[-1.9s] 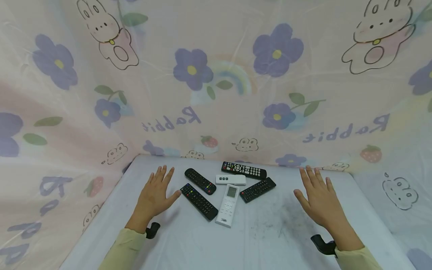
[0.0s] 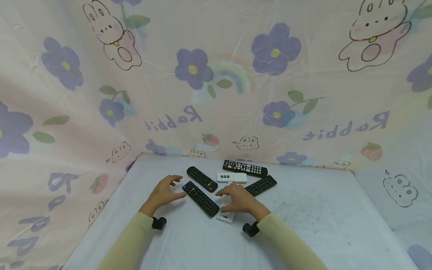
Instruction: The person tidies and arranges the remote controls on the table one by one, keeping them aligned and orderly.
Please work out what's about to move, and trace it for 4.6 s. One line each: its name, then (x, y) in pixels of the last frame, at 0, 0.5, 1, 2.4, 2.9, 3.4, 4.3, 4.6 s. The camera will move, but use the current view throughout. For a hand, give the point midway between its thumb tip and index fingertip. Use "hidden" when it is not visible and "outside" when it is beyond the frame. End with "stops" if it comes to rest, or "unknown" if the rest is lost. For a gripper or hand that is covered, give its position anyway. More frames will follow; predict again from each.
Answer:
long rectangular black remote: (200, 200) (200, 200) (201, 199) (199, 198) (195, 200) (190, 204) (184, 212) (182, 213)
left hand: (185, 187) (186, 188) (188, 189) (189, 183) (188, 183) (187, 186) (185, 195) (185, 196)
right hand: (219, 205) (215, 209) (213, 209) (206, 210) (200, 214) (196, 219) (184, 229) (183, 230)

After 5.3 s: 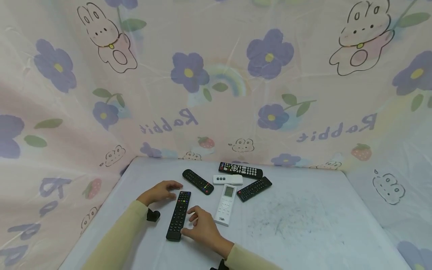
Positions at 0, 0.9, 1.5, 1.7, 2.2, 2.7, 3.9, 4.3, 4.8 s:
left hand: (181, 193) (183, 176) (186, 176) (188, 176) (189, 176) (187, 176) (186, 178) (187, 181) (187, 185)
right hand: (185, 223) (208, 190) (209, 191) (210, 191) (209, 192) (208, 192) (218, 185) (221, 184) (225, 182)

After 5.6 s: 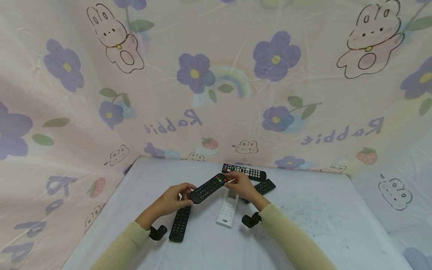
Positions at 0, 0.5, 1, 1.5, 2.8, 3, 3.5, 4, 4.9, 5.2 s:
black remote with rounded ends: (208, 188) (206, 198) (201, 209) (195, 213) (193, 212) (193, 213) (198, 209) stops
left hand: (197, 198) (196, 211) (194, 224) (193, 228) (192, 228) (192, 228) (196, 225) (218, 219) (226, 221) (225, 220)
right hand: (226, 182) (219, 185) (212, 191) (207, 196) (204, 198) (204, 198) (205, 195) (223, 192) (241, 193) (242, 192)

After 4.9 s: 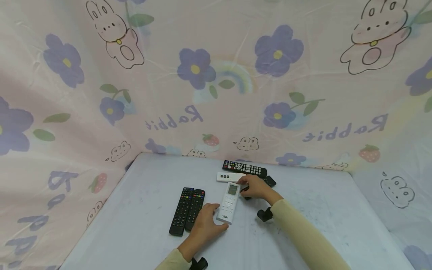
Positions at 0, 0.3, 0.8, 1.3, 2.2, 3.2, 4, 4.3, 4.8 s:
white remote with display: (229, 202) (229, 202) (229, 202) (229, 202) (230, 202) (217, 207) (210, 211) stops
left hand: (226, 218) (225, 217) (225, 217) (225, 217) (227, 216) (213, 222) (207, 226) stops
right hand: (241, 190) (242, 189) (241, 190) (240, 190) (239, 189) (225, 193) (219, 197) stops

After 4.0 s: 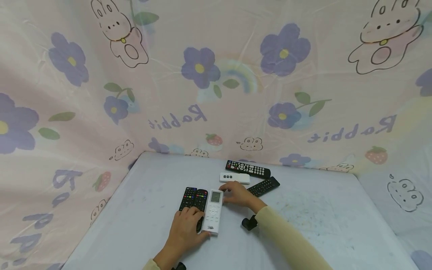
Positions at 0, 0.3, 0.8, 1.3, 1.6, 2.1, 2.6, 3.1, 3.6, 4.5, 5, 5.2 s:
left hand: (209, 226) (208, 227) (209, 227) (210, 228) (213, 213) (215, 202) (213, 196) (212, 190) (215, 182) (222, 172) (224, 176) (224, 178)
right hand: (222, 197) (221, 197) (221, 198) (222, 196) (229, 192) (245, 187) (250, 185) (253, 183) (256, 179) (248, 178) stops

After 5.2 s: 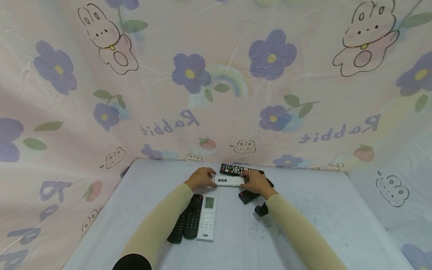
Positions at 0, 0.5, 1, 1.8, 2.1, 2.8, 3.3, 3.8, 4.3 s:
small white three-button remote: (229, 181) (229, 181) (229, 181) (231, 180) (231, 180) (232, 183) (233, 189) (231, 200) (226, 208)
left hand: (218, 182) (218, 183) (218, 183) (219, 179) (220, 178) (221, 178) (222, 182) (224, 188) (224, 195)
right hand: (243, 182) (243, 183) (242, 184) (243, 184) (244, 185) (244, 190) (242, 199) (238, 211) (231, 221)

